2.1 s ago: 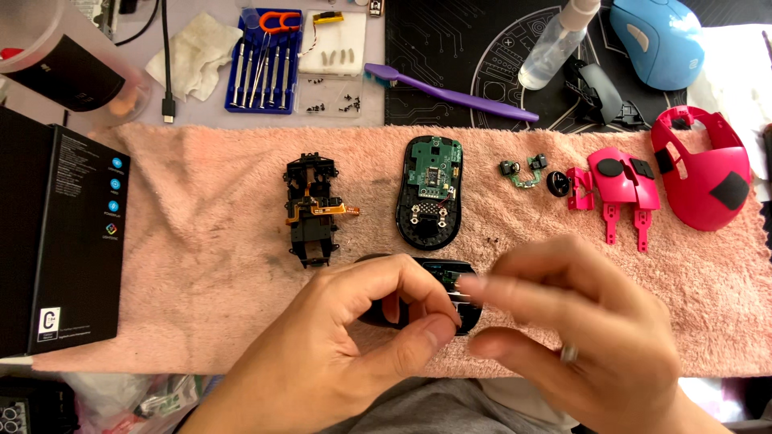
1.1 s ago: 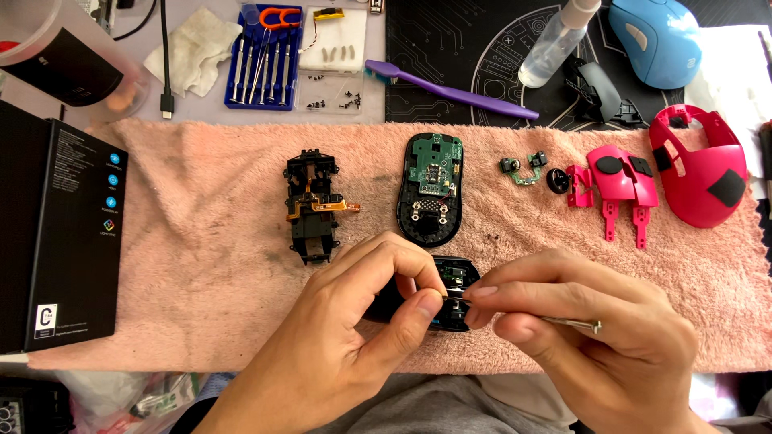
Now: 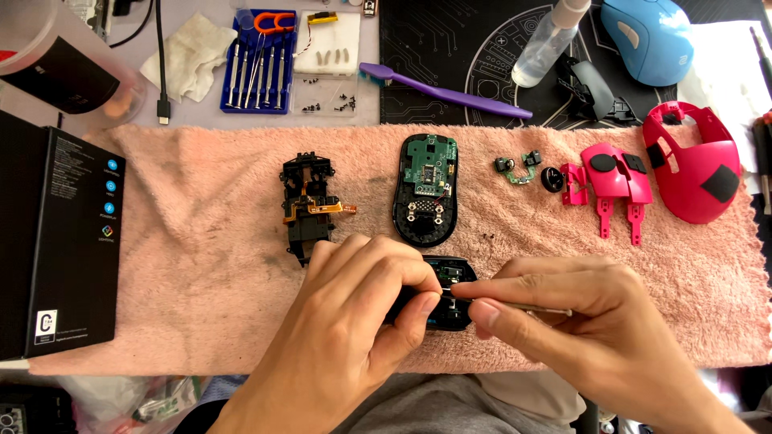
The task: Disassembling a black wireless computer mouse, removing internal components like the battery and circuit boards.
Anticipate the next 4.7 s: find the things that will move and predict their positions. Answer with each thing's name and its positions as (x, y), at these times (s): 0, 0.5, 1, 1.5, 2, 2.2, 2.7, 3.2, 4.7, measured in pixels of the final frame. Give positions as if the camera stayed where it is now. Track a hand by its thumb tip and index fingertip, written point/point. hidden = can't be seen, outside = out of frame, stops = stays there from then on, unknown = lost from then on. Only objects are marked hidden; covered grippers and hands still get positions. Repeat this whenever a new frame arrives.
black wireless mouse: (416, 293) (416, 293) (416, 293) (416, 293) (416, 293) (416, 293) (408, 291) (394, 295) (407, 312)
small silver precision screwdriver: (516, 304) (514, 303) (516, 302) (517, 301) (515, 299) (513, 297) (502, 276) (472, 280) (486, 308)
left hand: (436, 301)/(428, 297) (448, 293)/(439, 292) (448, 295)/(442, 285) (449, 295)/(441, 283) (448, 295)/(441, 279) (445, 293)/(440, 275) (419, 341)/(409, 259) (420, 333)/(406, 266) (436, 347)/(430, 284)
right hand: (473, 316)/(444, 301) (474, 301)/(443, 299) (478, 300)/(449, 297) (478, 301)/(450, 298) (478, 301)/(450, 300) (476, 299)/(449, 296) (472, 282)/(443, 284) (443, 293)/(431, 284) (458, 315)/(447, 306)

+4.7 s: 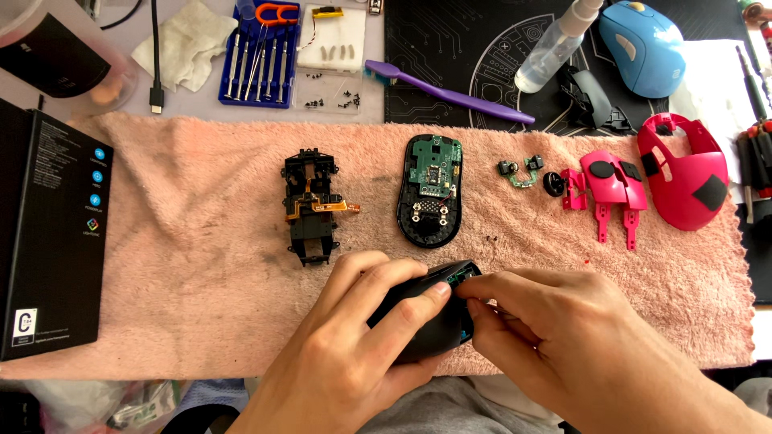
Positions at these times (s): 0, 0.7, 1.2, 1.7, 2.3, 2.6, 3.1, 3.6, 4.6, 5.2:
black wireless mouse: (420, 313) (422, 311) (420, 312) (423, 313) (425, 310) (426, 309) (425, 311) (425, 312) (424, 317) (431, 295)
small silver precision screwdriver: (497, 310) (504, 308) (505, 307) (509, 307) (511, 310) (504, 304) (493, 293) hidden hidden hidden
left hand: (449, 349)/(446, 286) (443, 346)/(444, 287) (444, 348)/(445, 287) (450, 347)/(443, 287) (457, 340)/(446, 288) (454, 342)/(448, 290) (451, 349)/(442, 288) (451, 347)/(439, 289) (454, 336)/(437, 281) (420, 297)/(431, 260)
right hand: (469, 317)/(457, 307) (475, 312)/(459, 301) (472, 310)/(470, 307) (473, 310)/(477, 312) (475, 309)/(492, 326) (470, 310)/(516, 340) (493, 304)/(478, 280) (491, 290)/(497, 307) (476, 291)/(446, 271) (564, 271)/(508, 219)

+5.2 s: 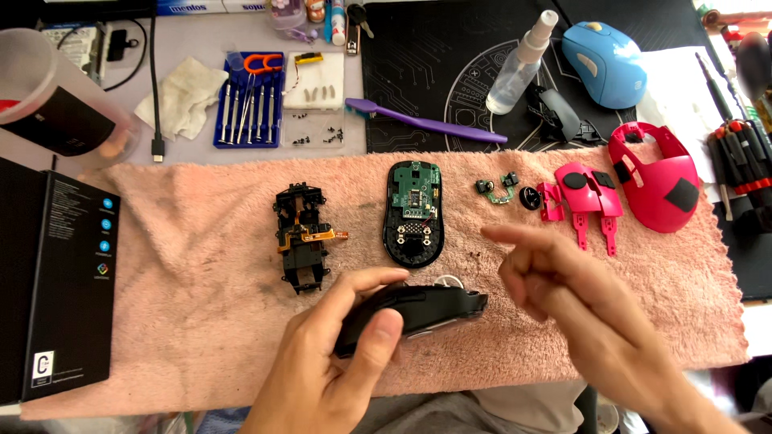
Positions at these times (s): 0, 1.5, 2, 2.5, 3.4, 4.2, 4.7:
black wireless mouse: (410, 313) (392, 293) (405, 308) (418, 314) (384, 349) (371, 338) (363, 323)
small silver precision screwdriver: hidden (491, 245) (492, 262) (493, 285) (453, 295) (417, 302) (405, 303)
left hand: (396, 316)/(410, 280) (356, 283)/(404, 259) (365, 286)/(402, 242) (383, 304)/(399, 247) (403, 307)/(388, 294) (397, 307)/(370, 282) (393, 307)/(358, 281)
right hand: (533, 282)/(479, 237) (481, 258)/(475, 250) (482, 263)/(482, 258) (456, 263)/(451, 247) (472, 312)/(451, 277) (441, 321)/(425, 297) (411, 316)/(438, 323)

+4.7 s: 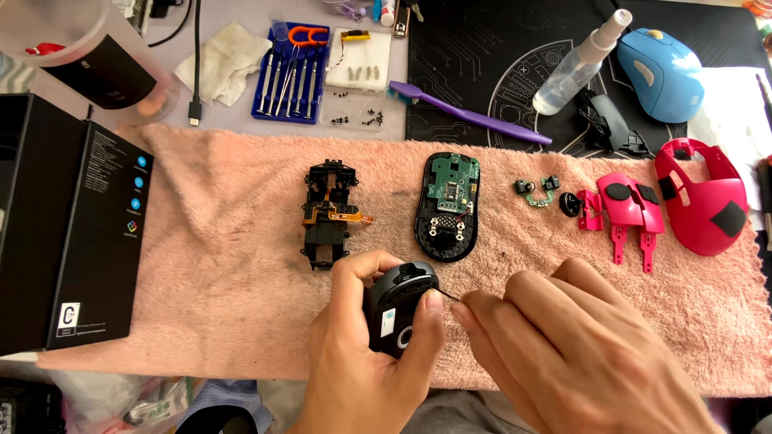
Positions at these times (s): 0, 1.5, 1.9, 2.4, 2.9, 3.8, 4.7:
black wireless mouse: (401, 313) (406, 317) (408, 291) (409, 275) (409, 261) (387, 259) (377, 256)
small silver precision screwdriver: (454, 299) hidden (536, 252) (522, 262) (515, 347) hidden (459, 312)
left hand: (435, 302)/(398, 270) (429, 300)/(405, 253) (406, 264)/(420, 234) (403, 301)/(400, 228) (453, 333)/(390, 218) (442, 322)/(370, 213) (440, 320)/(362, 226)
right hand: (460, 313)/(486, 323) (504, 286)/(509, 276) (546, 256)/(536, 243) (510, 274)/(509, 263) (477, 320)/(479, 311) (516, 343)/(485, 306) (489, 336)/(475, 309)

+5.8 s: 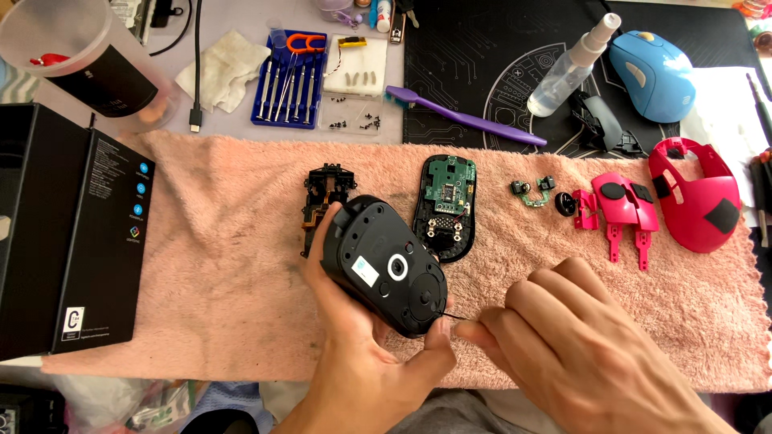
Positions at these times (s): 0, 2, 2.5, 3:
black wireless mouse: (386, 265) outside outside outside
black mouse packaging box: (70, 234) (70, 234) (70, 234) outside
left hand: (437, 325)/(338, 212) outside outside outside

